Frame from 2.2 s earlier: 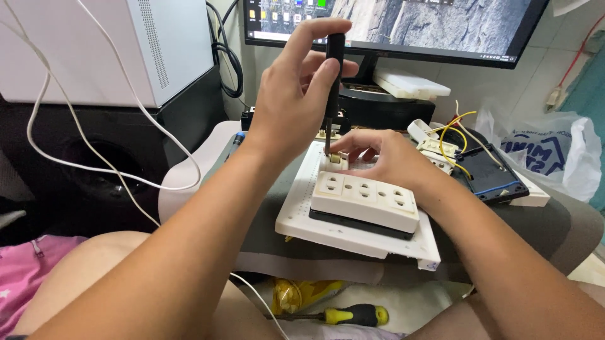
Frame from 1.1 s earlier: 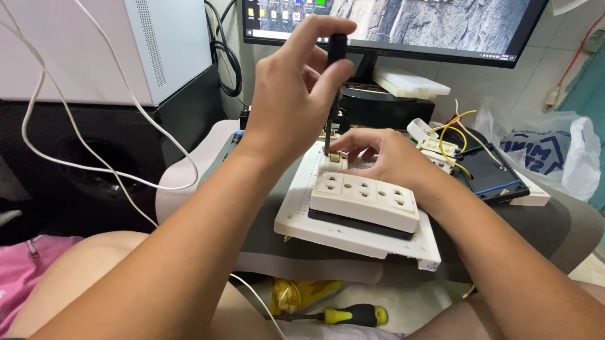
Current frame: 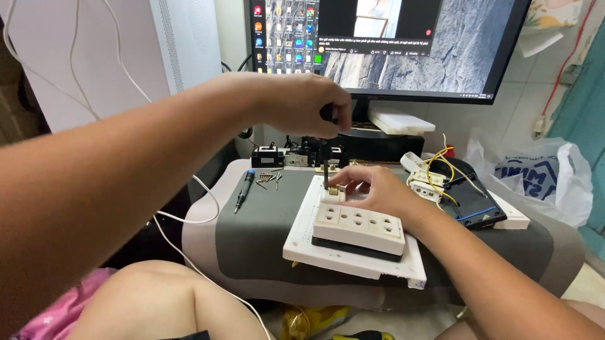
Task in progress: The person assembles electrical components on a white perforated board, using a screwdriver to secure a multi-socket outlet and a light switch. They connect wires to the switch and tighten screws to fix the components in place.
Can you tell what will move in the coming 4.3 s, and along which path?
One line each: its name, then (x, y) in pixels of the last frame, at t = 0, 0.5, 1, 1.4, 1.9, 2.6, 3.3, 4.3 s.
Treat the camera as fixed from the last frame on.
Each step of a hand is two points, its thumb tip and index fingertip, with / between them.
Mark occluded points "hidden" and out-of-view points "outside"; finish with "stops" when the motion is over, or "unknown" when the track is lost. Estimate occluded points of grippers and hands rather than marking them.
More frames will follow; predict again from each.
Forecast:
left hand: (337, 128)/(336, 134) (347, 121)/(347, 124) (345, 119)/(345, 119) (339, 117)/(339, 115) (335, 125)/(362, 115) (337, 128)/(348, 113) (337, 120)/(350, 106) (347, 124)/(346, 116)

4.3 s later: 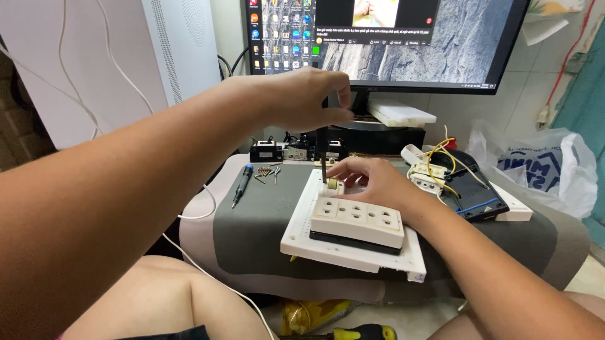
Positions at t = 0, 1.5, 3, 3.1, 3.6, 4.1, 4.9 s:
black-handled screwdriver: (322, 139) (325, 137) (278, 132) (281, 157) hidden hidden hidden
left hand: (343, 117)/(343, 109) (334, 114)/(353, 99) (283, 66)/(285, 80) (279, 96)/(288, 110) (313, 200)/(312, 191) (315, 202)/(314, 194) (303, 206)/(298, 193)
right hand: (331, 202)/(327, 176) (331, 201)/(328, 175) (332, 201)/(325, 178) (333, 204)/(326, 173) (333, 203)/(327, 174) (331, 201)/(328, 167) (410, 152)/(415, 146)

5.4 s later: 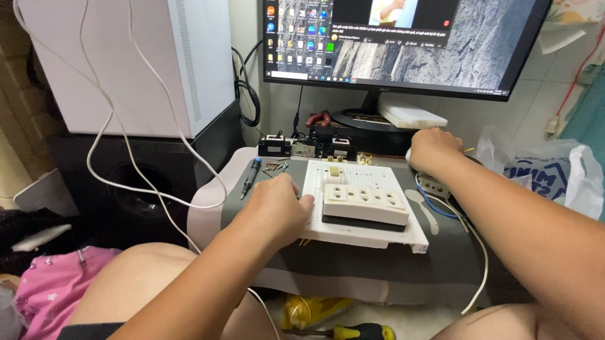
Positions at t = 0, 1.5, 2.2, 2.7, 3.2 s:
white light switch with wires: (410, 156) (425, 97) (343, 85) (376, 82) (370, 96)
left hand: (307, 198)/(294, 196) (302, 137)/(289, 129) (351, 91)/(343, 103) (381, 90)/(368, 89) (375, 105)/(361, 102)
right hand: (414, 156)/(422, 155) (449, 78)/(417, 87) (402, 165)/(388, 174) (377, 173)/(374, 169) (387, 172)/(382, 167)

